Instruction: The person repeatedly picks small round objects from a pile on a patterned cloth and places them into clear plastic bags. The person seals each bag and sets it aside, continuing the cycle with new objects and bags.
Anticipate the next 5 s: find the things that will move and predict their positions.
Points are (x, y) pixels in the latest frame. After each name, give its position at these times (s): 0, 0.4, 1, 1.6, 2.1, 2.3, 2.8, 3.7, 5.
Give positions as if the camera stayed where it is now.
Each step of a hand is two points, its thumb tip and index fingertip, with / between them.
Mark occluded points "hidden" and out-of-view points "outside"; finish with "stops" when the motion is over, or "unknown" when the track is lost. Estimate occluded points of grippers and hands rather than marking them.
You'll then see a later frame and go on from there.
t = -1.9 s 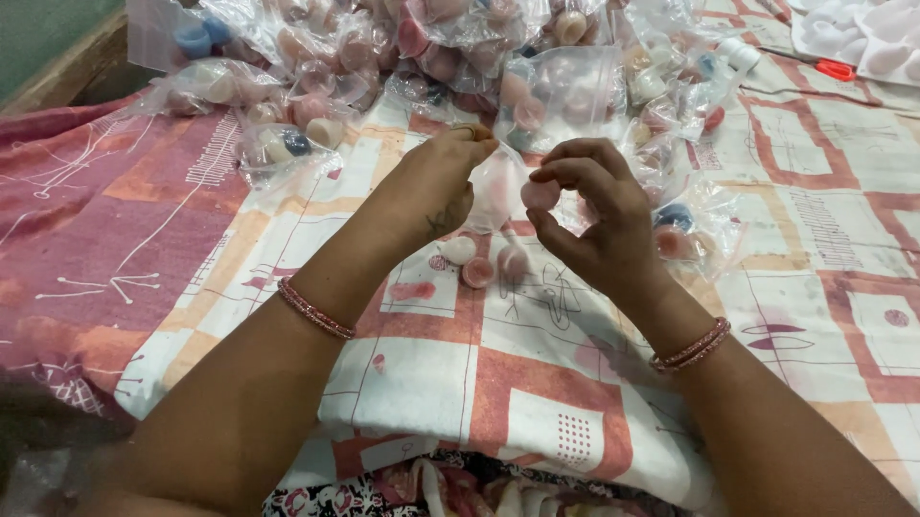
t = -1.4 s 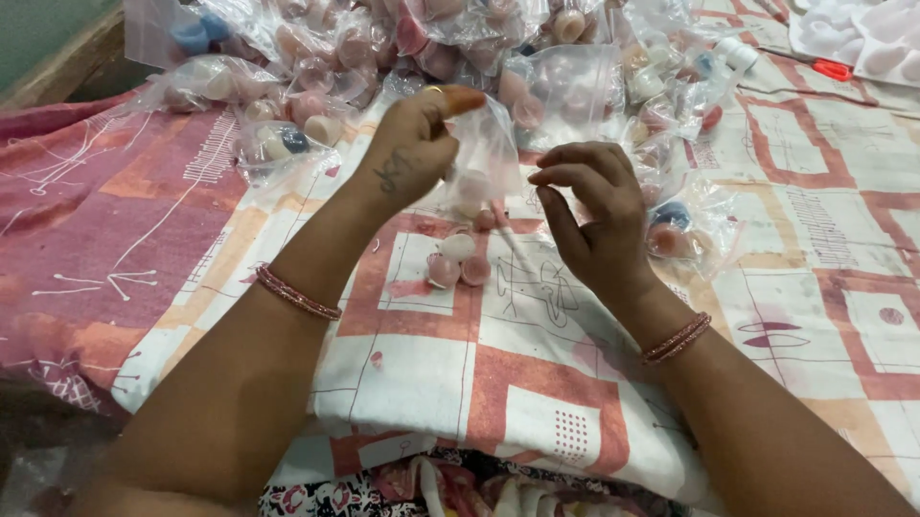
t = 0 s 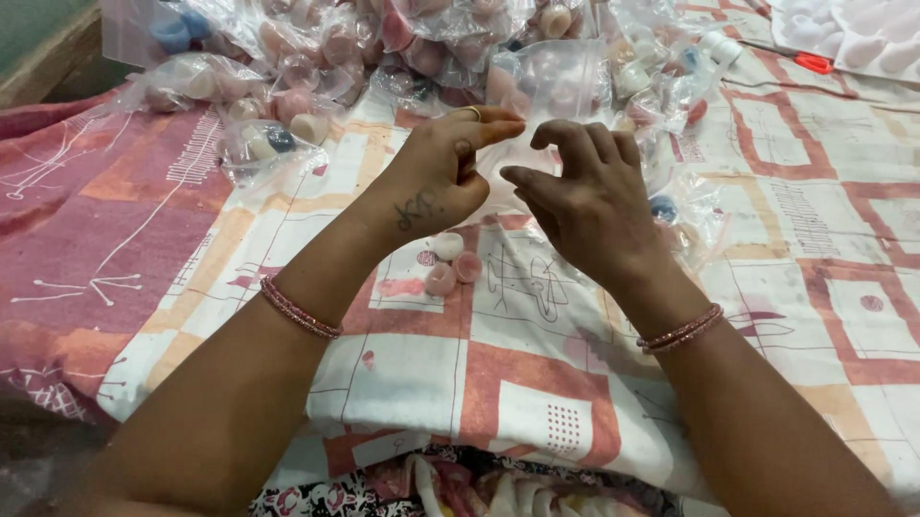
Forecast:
frosted plastic zip bag: (503, 172) (486, 149) (505, 188) (490, 165) (499, 178) (504, 172) (501, 203) (498, 177) (493, 182)
small dusky pink cup: (476, 218) (476, 218) (528, 197) hidden hidden hidden hidden hidden hidden
small pink cup: (467, 267) (467, 267) (467, 267) (467, 266) (481, 246) (506, 187) (504, 185) (500, 181) hidden
left hand: (475, 175)/(523, 127) (444, 142)/(484, 88) (471, 190)/(526, 152) (448, 149)/(483, 97) (453, 172)/(509, 123) (469, 180)/(524, 136) (479, 210)/(535, 175) (465, 186)/(515, 147) (455, 180)/(513, 133)
right hand: (519, 190)/(512, 173) (542, 230)/(563, 217) (512, 218)/(518, 173) (475, 290)/(465, 265) (476, 264)/(478, 241) (502, 212)/(519, 195) (508, 206)/(518, 210) (505, 212)/(498, 198) (458, 276)/(433, 251)

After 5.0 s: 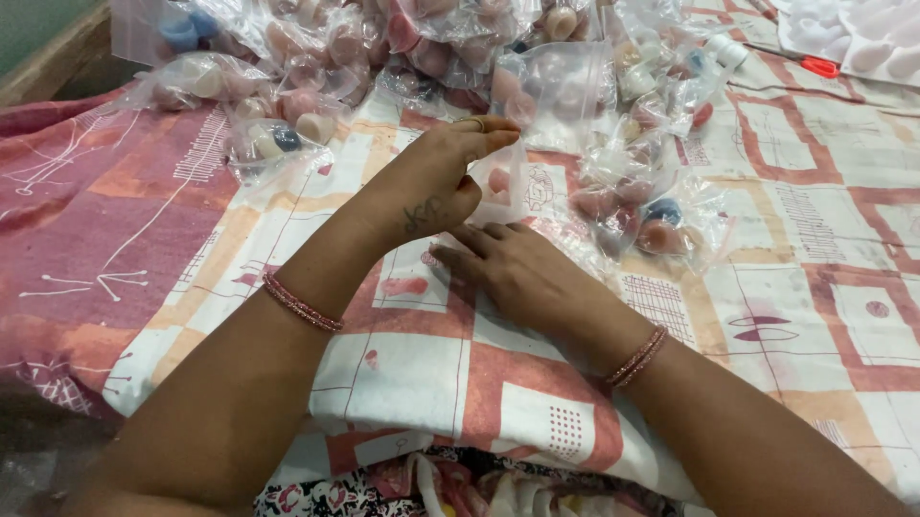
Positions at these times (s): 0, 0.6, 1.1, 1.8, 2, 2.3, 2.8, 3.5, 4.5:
frosted plastic zip bag: (497, 182) (499, 193) (482, 195) (504, 209) (511, 206) (511, 213) (506, 220) stops
left hand: (460, 180)/(518, 134) (472, 190)/(526, 148) (454, 134)/(498, 132) (492, 195)/(467, 163) (495, 188)/(479, 158) (498, 164)/(486, 154) (487, 156)/(482, 147) (489, 163)/(488, 160) (471, 175)/(458, 172)
right hand: (462, 276)/(438, 251) (512, 200)/(520, 150) (538, 206)/(535, 196) (555, 190)/(585, 195) (561, 177)/(582, 181) (568, 165)/(569, 160) (575, 199)/(572, 168) (585, 188)/(584, 169) (603, 195)/(601, 196)

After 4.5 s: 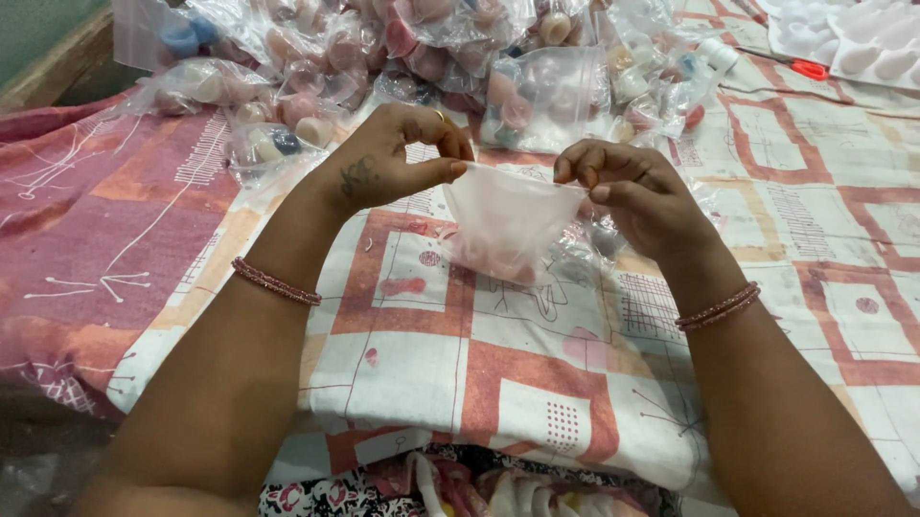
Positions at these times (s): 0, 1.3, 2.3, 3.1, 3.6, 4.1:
frosted plastic zip bag: (506, 223) (505, 218) (501, 238) (516, 209) (512, 213) (522, 211)
left hand: (468, 174)/(455, 172) (493, 166)/(483, 139) (523, 199)/(524, 182) (461, 124)/(469, 140) (503, 201)/(489, 210) (517, 252)/(475, 144)
right hand: (597, 192)/(595, 193) (555, 180)/(549, 175) (541, 199)/(548, 177) (547, 178)/(550, 193) (544, 184)/(547, 199) (539, 182)/(546, 206)

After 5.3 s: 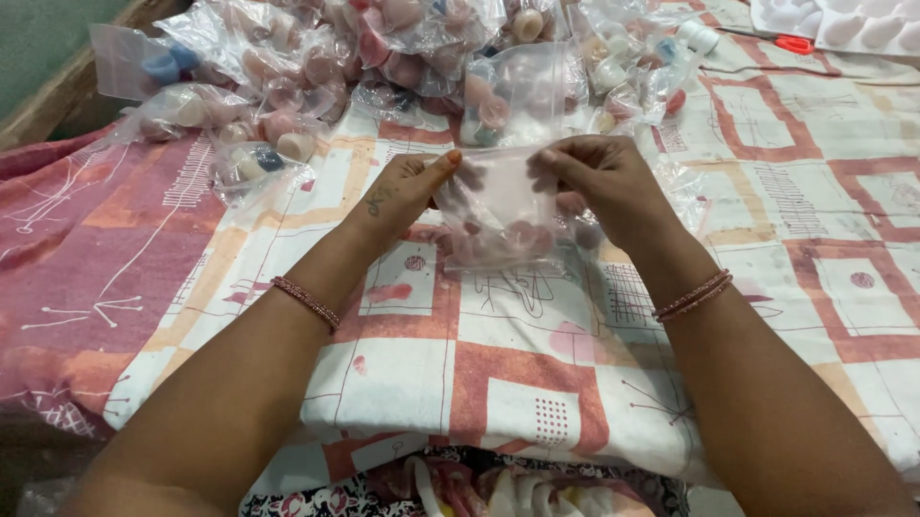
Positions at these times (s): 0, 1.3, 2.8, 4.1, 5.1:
frosted plastic zip bag: (499, 208) (498, 181) (500, 190) (499, 192) (499, 198)
left hand: (458, 159)/(478, 189) (442, 146)/(458, 133) (451, 142)/(455, 129) (457, 165)/(464, 138) (448, 168)/(462, 155)
right hand: (543, 167)/(532, 169) (554, 157)/(552, 124) (553, 154)/(543, 142) (548, 175)/(542, 145) (548, 172)/(536, 159)

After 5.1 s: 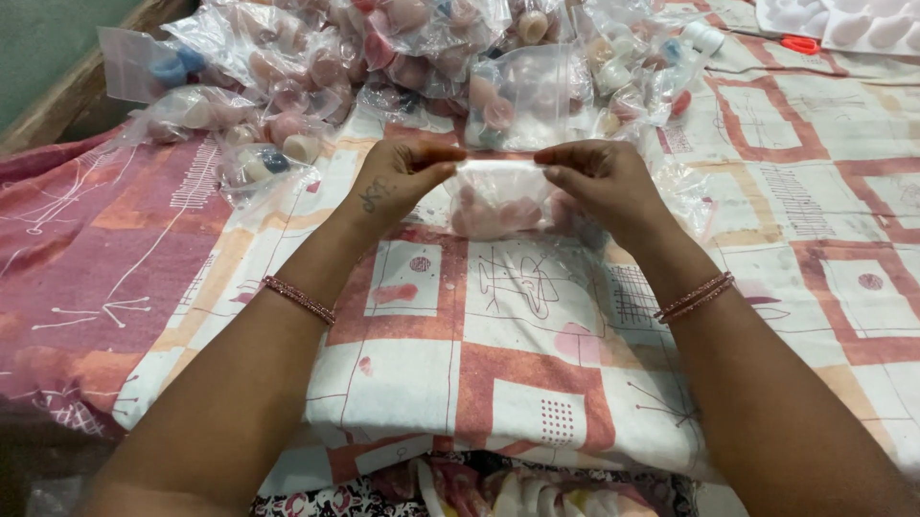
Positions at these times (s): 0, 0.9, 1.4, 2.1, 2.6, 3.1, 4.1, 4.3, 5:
frosted plastic zip bag: (502, 198) (505, 213) (51, 209) (95, 487) hidden hidden hidden hidden hidden
clear zip bag with navy, white and pink cups: (260, 168) (260, 168) (260, 168) (260, 168) (260, 168) (289, 167) (479, 230) (466, 221) (486, 219)
left hand: (451, 169)/(465, 156) (493, 191)/(481, 188) outside (57, 505)/(35, 497) outside (284, 179)/(280, 179) (500, 205)/(488, 208) (482, 173)/(471, 184) (482, 225)/(481, 204)
right hand: (550, 172)/(539, 159) (536, 178)/(533, 175) (541, 224)/(535, 188) (515, 226)/(516, 190) (504, 249)/(499, 211) (509, 251)/(502, 213) (510, 204)/(507, 226) (511, 212)/(514, 229) (505, 205)/(509, 197)

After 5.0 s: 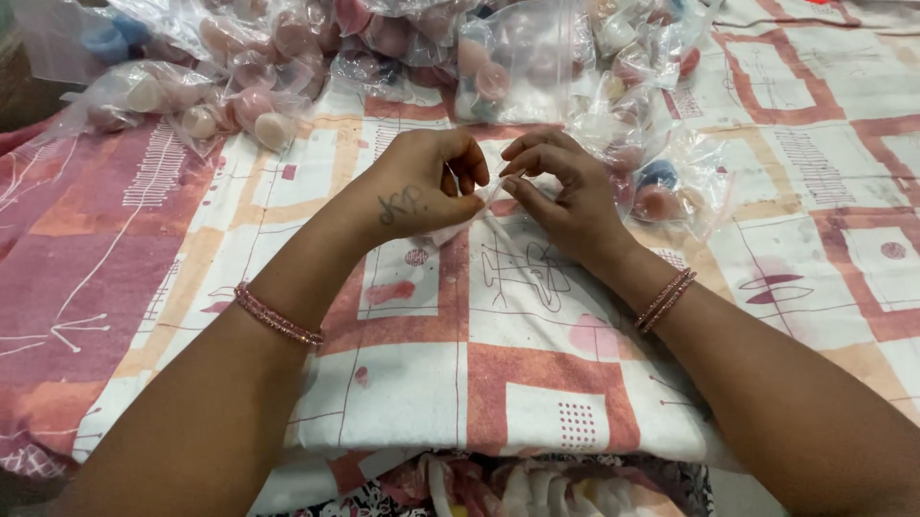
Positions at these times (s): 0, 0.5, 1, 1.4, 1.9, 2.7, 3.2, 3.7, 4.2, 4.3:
clear zip bag with navy, white and pink cups: (486, 201) (497, 194) (497, 187) (496, 177) (499, 188) (497, 189) (497, 192) (499, 195) (504, 201) (504, 202)
left hand: (483, 208)/(481, 184) (474, 189)/(462, 173) (461, 181)/(456, 156) (465, 162)/(455, 143) (462, 155)/(453, 145) (480, 165)/(466, 144) (492, 168)/(481, 146) (497, 165)/(484, 153) (505, 174)/(494, 167) (508, 173)/(497, 167)
right hand: (506, 185)/(510, 175) (517, 178)/(531, 174) (528, 172)/(541, 171) (547, 152)/(551, 148) (550, 153)/(552, 147) (541, 149)/(552, 149) (534, 157)/(542, 155) (524, 165)/(533, 157) (517, 175)/(529, 169) (518, 173)/(532, 169)

